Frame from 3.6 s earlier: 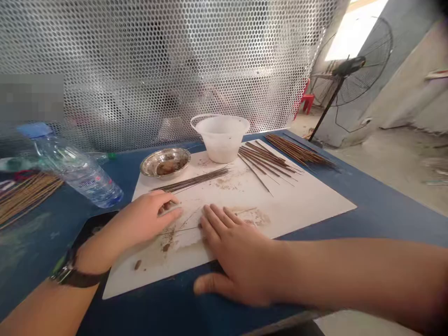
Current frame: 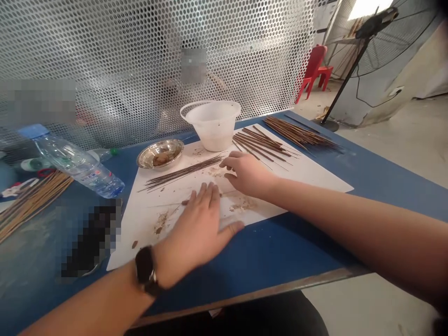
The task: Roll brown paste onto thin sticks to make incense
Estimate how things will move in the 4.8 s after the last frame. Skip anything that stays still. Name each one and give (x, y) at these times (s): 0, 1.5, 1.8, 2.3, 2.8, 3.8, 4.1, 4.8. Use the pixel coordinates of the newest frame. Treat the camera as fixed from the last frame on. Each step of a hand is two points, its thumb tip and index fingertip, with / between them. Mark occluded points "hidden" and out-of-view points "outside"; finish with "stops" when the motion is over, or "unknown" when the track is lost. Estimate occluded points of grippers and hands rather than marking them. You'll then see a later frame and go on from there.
thin stick coated with brown paste: (197, 200) (194, 206) (196, 214) (195, 214) (192, 201) (192, 223) (192, 203) (192, 203)
left hand: (242, 223)/(220, 187) (239, 229)/(211, 190) (253, 253)/(216, 205) (253, 249)/(217, 204) (242, 213)/(215, 182) (250, 266)/(215, 211) (235, 215)/(208, 183) (232, 213)/(202, 183)
right hand: (230, 174)/(222, 170) (232, 175)/(218, 175) (229, 178)/(219, 180) (224, 175)/(221, 180) (222, 175)/(225, 178) (221, 183)/(222, 189) (221, 184)/(224, 189) (221, 185)/(227, 190)

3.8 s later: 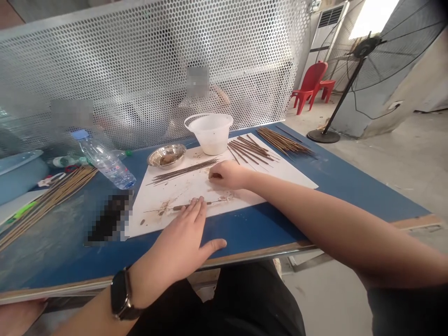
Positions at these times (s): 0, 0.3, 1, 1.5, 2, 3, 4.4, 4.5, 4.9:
thin stick coated with brown paste: (188, 206) (189, 194) (189, 194) (183, 207) (186, 196) (181, 206) (182, 208) (181, 208) (183, 198)
left hand: (228, 237)/(207, 201) (222, 203)/(204, 180) (220, 203)/(199, 180) (221, 240)/(198, 203) (216, 201)/(198, 181) (214, 237)/(195, 199) (212, 236)/(193, 201) (211, 240)/(193, 203) (210, 209)/(196, 184)
right hand: (214, 180)/(215, 185) (214, 180)/(216, 184) (213, 181)/(218, 185) (216, 182)/(215, 184) (228, 169)/(214, 168) (227, 162)/(214, 160) (228, 167)/(216, 161) (228, 167)/(216, 161) (228, 172)/(215, 167)

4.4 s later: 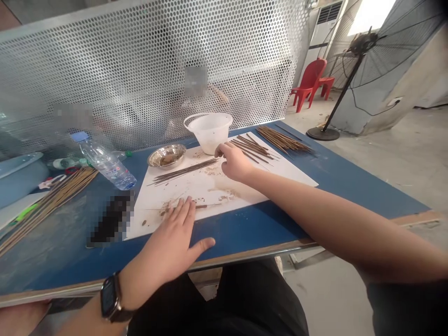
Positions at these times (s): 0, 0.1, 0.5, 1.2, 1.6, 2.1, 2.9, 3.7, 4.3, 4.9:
thin stick coated with brown paste: (183, 208) (182, 208) (184, 197) (185, 194) (184, 202) (185, 193) (184, 194) (184, 198) (183, 190) (182, 195)
left hand: (214, 235)/(195, 200) (213, 240)/(194, 203) (212, 208)/(197, 183) (213, 202)/(202, 180) (216, 239)/(202, 201) (215, 210)/(200, 184) (209, 210)/(195, 185) (209, 218)/(191, 190) (207, 199)/(192, 179) (205, 211)/(191, 186)
right hand: (228, 166)/(216, 160) (228, 166)/(216, 160) (228, 171)/(216, 166) (228, 173)/(217, 169) (227, 175)/(217, 170) (228, 175)/(216, 169) (227, 175)/(218, 169) (221, 172)/(212, 172) (217, 172)/(210, 178) (213, 178)/(209, 172)

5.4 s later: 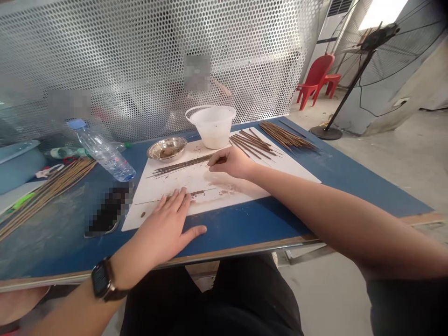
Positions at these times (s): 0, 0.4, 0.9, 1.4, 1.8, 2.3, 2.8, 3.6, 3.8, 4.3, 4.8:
thin stick coated with brown paste: (181, 195) (182, 184) (181, 197) (181, 187) (181, 195) (181, 189) (182, 192) (182, 188) (182, 192) (183, 190) (180, 197)
left hand: (206, 225)/(190, 193) (205, 190)/(192, 172) (206, 230)/(192, 197) (204, 195)/(190, 175) (206, 226)/(191, 192) (205, 205)/(191, 180) (204, 204)/(192, 183) (204, 198)/(190, 179) (205, 202)/(189, 181) (203, 200)/(189, 178) (202, 222)/(188, 194)
right hand: (210, 170)/(210, 168) (213, 174)/(213, 172) (216, 168)/(214, 166) (210, 168)/(211, 166) (210, 172)/(207, 166) (213, 170)/(210, 163) (217, 171)/(217, 159) (207, 174)/(216, 168) (208, 172)/(211, 167) stops

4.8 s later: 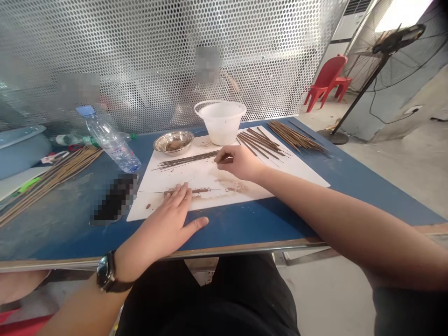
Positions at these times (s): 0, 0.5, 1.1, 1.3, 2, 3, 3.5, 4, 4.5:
thin stick coated with brown paste: (186, 191) (187, 183) (186, 186) (186, 184) (188, 184) (182, 195) (183, 191) (185, 182) (179, 192)
left hand: (207, 218)/(193, 189) (210, 191)/(195, 172) (208, 200)/(194, 176) (208, 197)/(195, 172) (223, 200)/(209, 175) (220, 229)/(206, 191) (227, 216)/(207, 184) (225, 193)/(210, 169) (211, 209)/(195, 181)
right hand: (219, 167)/(219, 164) (218, 169)/(219, 165) (222, 165)/(220, 161) (223, 169)/(224, 165) (218, 182)/(223, 184) (219, 173)/(224, 177) (218, 167)/(223, 171) (203, 162)/(210, 168) (202, 167)/(208, 172)

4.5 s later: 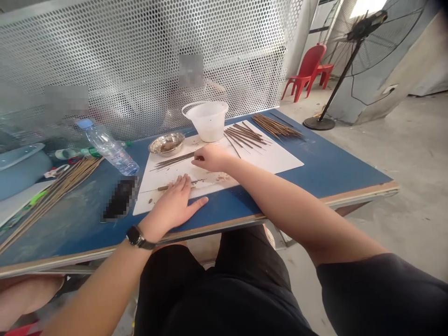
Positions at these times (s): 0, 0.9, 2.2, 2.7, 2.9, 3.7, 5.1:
thin stick coated with brown paste: (176, 186) (178, 180) (178, 181) (184, 174) (182, 177) (181, 183) (193, 178)
left hand: (205, 197)/(190, 176) (201, 186)/(186, 168) (200, 198)/(188, 176) (208, 183)/(194, 166) (208, 189)/(192, 172) (205, 204)/(186, 179) (170, 152)/(171, 149)
right hand: (194, 162)/(200, 166) (197, 167)/(201, 171) (201, 174)/(202, 176) (203, 171)/(209, 170) (202, 169)/(208, 169) (201, 170)/(206, 170) (220, 168)/(221, 171)

